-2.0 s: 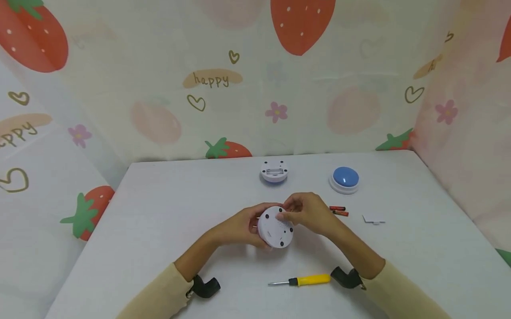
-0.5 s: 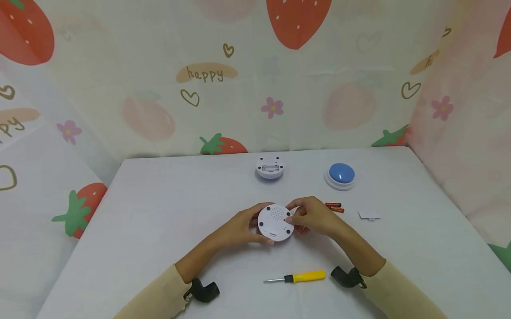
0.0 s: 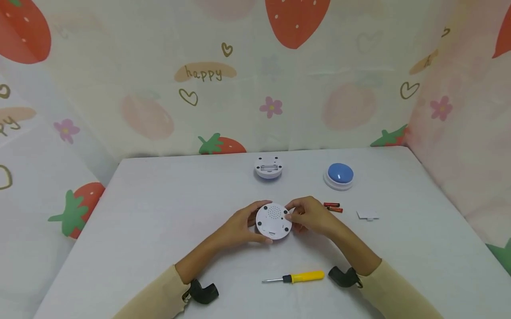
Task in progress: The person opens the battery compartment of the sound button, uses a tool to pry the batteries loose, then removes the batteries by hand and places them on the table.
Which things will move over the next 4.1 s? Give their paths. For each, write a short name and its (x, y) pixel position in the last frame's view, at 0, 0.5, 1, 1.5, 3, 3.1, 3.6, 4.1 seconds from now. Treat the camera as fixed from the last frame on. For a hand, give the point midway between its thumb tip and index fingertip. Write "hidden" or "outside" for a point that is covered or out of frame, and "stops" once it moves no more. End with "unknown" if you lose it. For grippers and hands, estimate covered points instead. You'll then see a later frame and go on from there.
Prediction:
right hand: (280, 210) (279, 211) (271, 217) (268, 229) (271, 228) (272, 228) (272, 228) (279, 223)

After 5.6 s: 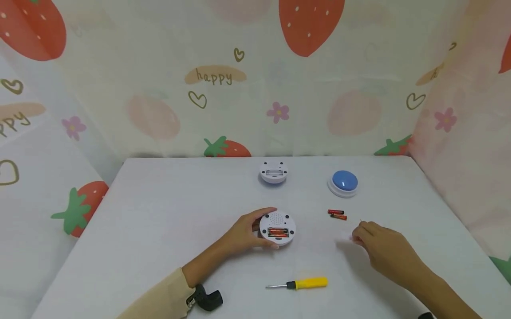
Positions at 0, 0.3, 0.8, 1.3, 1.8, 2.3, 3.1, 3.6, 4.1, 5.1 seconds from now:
white plastic battery cover: (356, 239) (365, 240) (371, 238) (372, 236) (375, 235) stops
yellow-handled screwdriver: (299, 284) (299, 284) (299, 284) (299, 284) (299, 284) (299, 284) (295, 281) (299, 265) (308, 236) (313, 220)
right hand: (342, 234) (358, 238) (369, 237) (368, 235) (350, 236) (318, 251) (287, 275) (289, 263) (297, 235) (299, 220)

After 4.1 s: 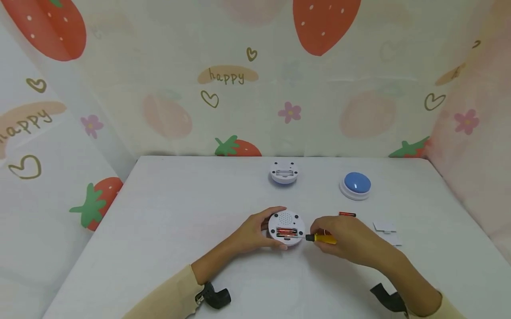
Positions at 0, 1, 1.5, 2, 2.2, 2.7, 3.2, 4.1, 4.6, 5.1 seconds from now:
yellow-handled screwdriver: (318, 238) (323, 222) (323, 225) (321, 226) (321, 226) (320, 226) (320, 224) (322, 222) stops
right hand: (307, 236) (310, 222) (313, 224) (312, 225) (312, 225) (310, 224) (310, 222) (314, 217) stops

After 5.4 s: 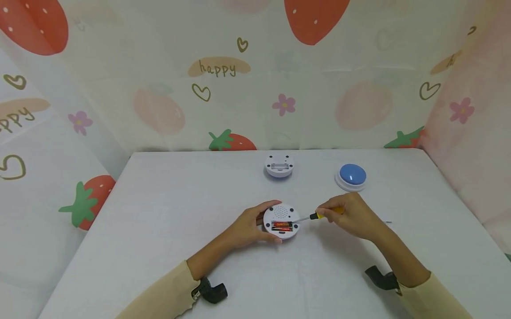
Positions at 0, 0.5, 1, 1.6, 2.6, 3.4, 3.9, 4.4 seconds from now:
yellow-handled screwdriver: (319, 215) (319, 218) (318, 217) (322, 215) (315, 221) (311, 224) (305, 222) (314, 223)
right hand: (311, 210) (308, 213) (308, 212) (312, 211) (305, 220) (302, 221) (297, 220) (303, 219)

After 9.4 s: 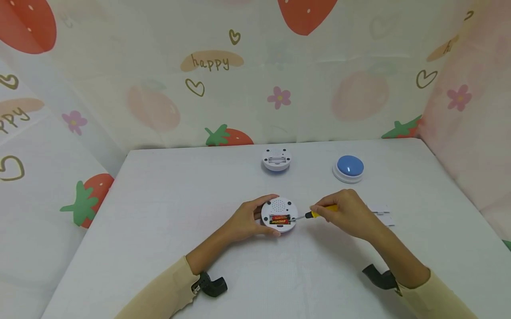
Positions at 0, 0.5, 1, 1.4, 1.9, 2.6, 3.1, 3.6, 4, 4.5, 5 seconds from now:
yellow-handled screwdriver: (315, 214) (323, 212) (310, 244) (303, 257) stops
right hand: (306, 207) (314, 209) (302, 239) (296, 253) (297, 256) (295, 256) (295, 248) (297, 212) (286, 211) (282, 215) (283, 215)

